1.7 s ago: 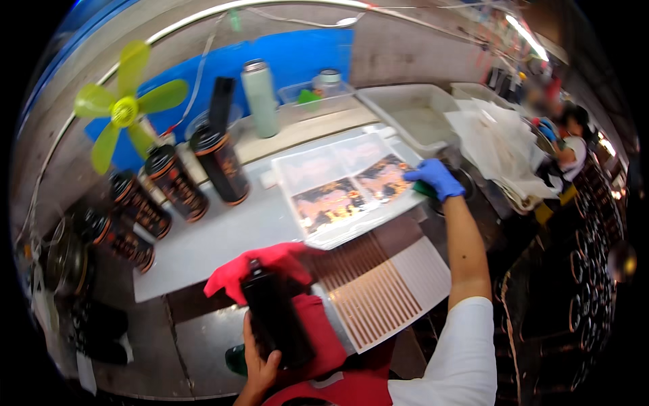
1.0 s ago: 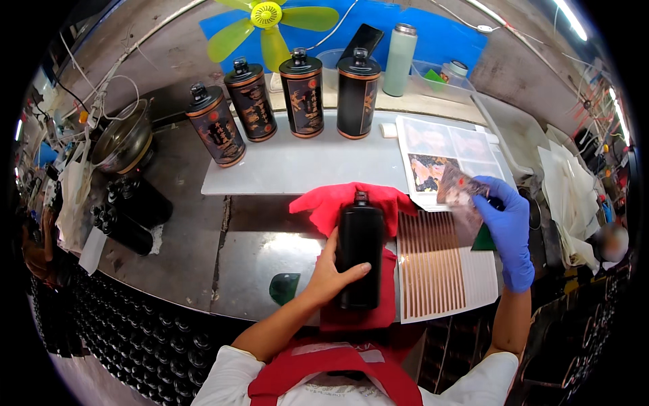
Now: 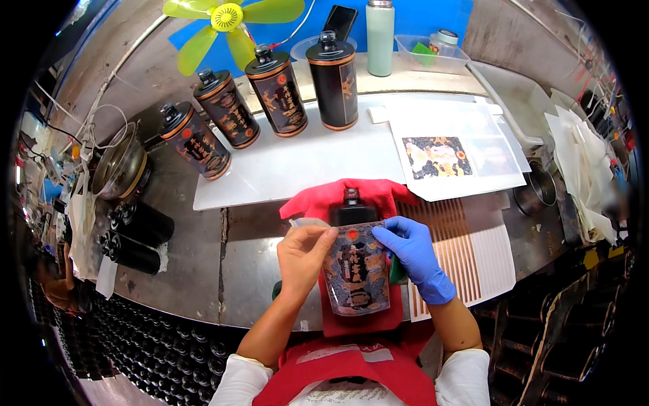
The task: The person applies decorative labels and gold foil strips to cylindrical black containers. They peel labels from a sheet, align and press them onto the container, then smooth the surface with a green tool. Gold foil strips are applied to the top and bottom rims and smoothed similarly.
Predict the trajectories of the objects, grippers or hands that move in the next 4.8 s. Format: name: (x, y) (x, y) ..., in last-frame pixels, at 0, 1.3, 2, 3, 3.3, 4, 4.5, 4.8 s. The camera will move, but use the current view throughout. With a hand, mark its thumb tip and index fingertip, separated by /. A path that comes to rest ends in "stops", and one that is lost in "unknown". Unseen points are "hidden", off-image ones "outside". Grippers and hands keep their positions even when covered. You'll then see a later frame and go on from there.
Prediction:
dark and gold decorative label: (356, 269) (360, 262) (361, 264) (355, 260) (364, 256) (360, 258) (354, 259) (355, 258)
green plastic scraper: (396, 272) (396, 269) (392, 269) (405, 310) (401, 320) (402, 324) stops
left hand: (332, 232)/(331, 232) (366, 275)/(325, 235) unknown
right hand: (376, 231)/(375, 231) (381, 231)/(383, 235) (370, 236)/(380, 229) (389, 273)/(384, 259) (380, 291)/(387, 258) (381, 293)/(387, 264) (361, 307)/(384, 267) (393, 294)/(391, 287)

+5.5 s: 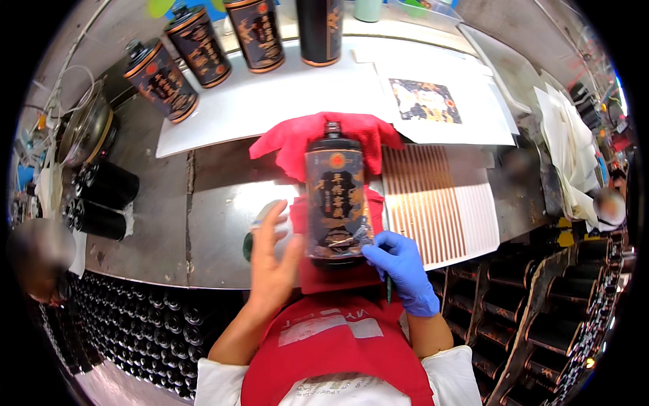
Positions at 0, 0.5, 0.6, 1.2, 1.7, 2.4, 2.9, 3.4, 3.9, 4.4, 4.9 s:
green plastic scraper: (388, 288) (394, 289) (396, 289) (398, 280) (395, 277) (388, 275) (378, 245) (386, 266) (368, 239) (379, 250) (406, 226)
left hand: (306, 241)/(291, 207) (332, 242)/(312, 190) (324, 239)/(308, 191) (317, 238)/(299, 180) (313, 239)/(304, 180) (320, 229)/(297, 178) (348, 255)/(298, 182) (347, 255)/(296, 180) (325, 218)/(293, 168) (326, 214)/(301, 163) (338, 212)/(301, 163)
right hand: (366, 248)/(370, 252) (368, 251)/(371, 254) (372, 250)/(374, 253) (367, 248)/(364, 222) (369, 232)/(368, 212) (365, 224)/(354, 218) (351, 198)/(344, 206) (353, 225)/(351, 196) (349, 185)/(343, 184) (355, 199)/(351, 184) (423, 195)/(401, 200)

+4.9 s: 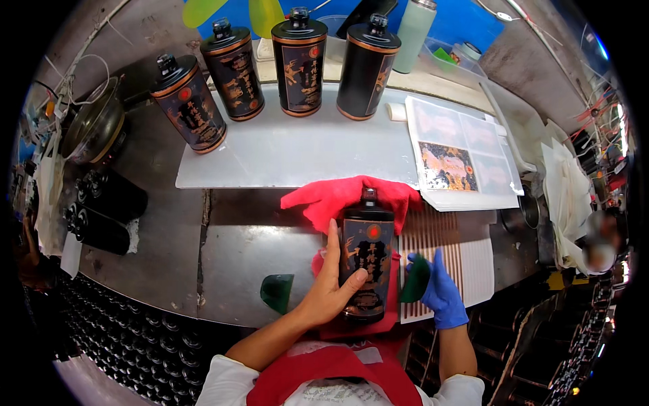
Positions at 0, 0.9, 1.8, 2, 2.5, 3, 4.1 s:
black cylindrical bottle: (366, 260) (365, 261) (365, 261) (365, 261) (365, 261) (365, 261) (343, 260)
dark and gold decorative label: (367, 266) (366, 266) (366, 266) (366, 266) (366, 266) (366, 266) (342, 266)
green plastic scraper: (415, 279) hidden (390, 259) (400, 266) (399, 280) (392, 246) (371, 329)
green plastic scraper: (277, 292) (282, 298) (355, 260) (325, 270) (331, 285) (308, 273) (296, 286)
left hand: (363, 273)/(330, 221) (287, 292)/(280, 279) (351, 255)/(341, 241) (329, 259)/(318, 249) (336, 277)/(327, 264) (314, 266)/(302, 256) (322, 302)/(323, 293)
right hand: (433, 252)/(412, 255) (368, 333)/(368, 329) (392, 259)/(404, 238) (403, 258)/(407, 243) (402, 274)/(410, 255) (394, 238)/(407, 224) (380, 337)/(383, 331)

